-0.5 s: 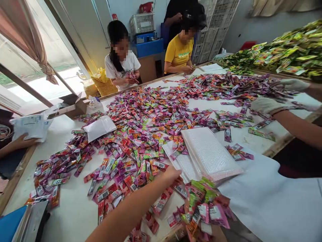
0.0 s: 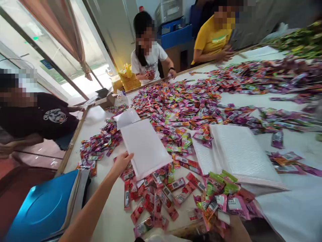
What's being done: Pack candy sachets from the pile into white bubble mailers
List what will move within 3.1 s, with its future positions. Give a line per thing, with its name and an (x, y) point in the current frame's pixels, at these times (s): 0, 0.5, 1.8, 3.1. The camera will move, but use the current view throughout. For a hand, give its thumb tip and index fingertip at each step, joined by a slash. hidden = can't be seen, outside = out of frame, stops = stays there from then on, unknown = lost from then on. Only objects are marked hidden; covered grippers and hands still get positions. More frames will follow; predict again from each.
white bubble mailer: (144, 147) (133, 160) (125, 155) (126, 148)
left hand: (134, 155)/(134, 160) (139, 175)/(137, 170) (134, 161)/(136, 159) (135, 160)/(137, 161)

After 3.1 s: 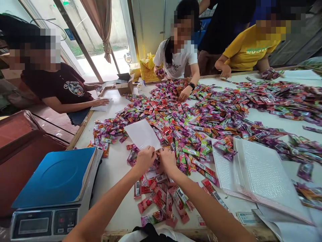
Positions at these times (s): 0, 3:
white bubble mailer: (143, 137) (151, 160)
left hand: (153, 151)/(153, 153) (157, 193)/(158, 190)
right hand: (161, 159)/(161, 152) (151, 182)/(151, 180)

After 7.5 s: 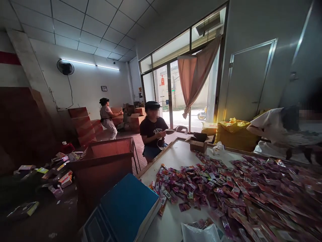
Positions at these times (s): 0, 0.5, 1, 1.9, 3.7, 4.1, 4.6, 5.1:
white bubble mailer: hidden outside outside outside (194, 158) stops

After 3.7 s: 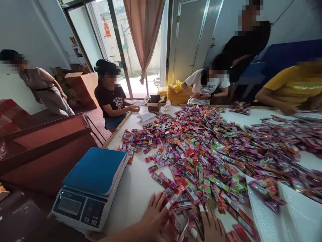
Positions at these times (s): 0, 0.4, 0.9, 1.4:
heap of mostly red candy sachets: (182, 216) (186, 214) (187, 182) (191, 180)
left hand: outside/(169, 203) outside/(169, 207) (184, 198)/(178, 182) (184, 193)/(177, 175)
right hand: (195, 226)/(198, 208) (197, 238)/(204, 215) (195, 200)/(194, 186) (200, 200)/(204, 191)

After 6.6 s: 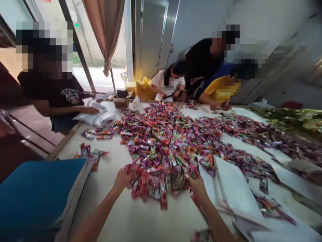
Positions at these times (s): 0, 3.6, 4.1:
heap of mostly red candy sachets: (157, 180) (151, 184) (150, 187)
left hand: (136, 167)/(133, 172) (138, 182)/(134, 182) (139, 184)/(137, 181)
right hand: (186, 172)/(186, 171) (169, 189)/(169, 186) (167, 188)/(169, 187)

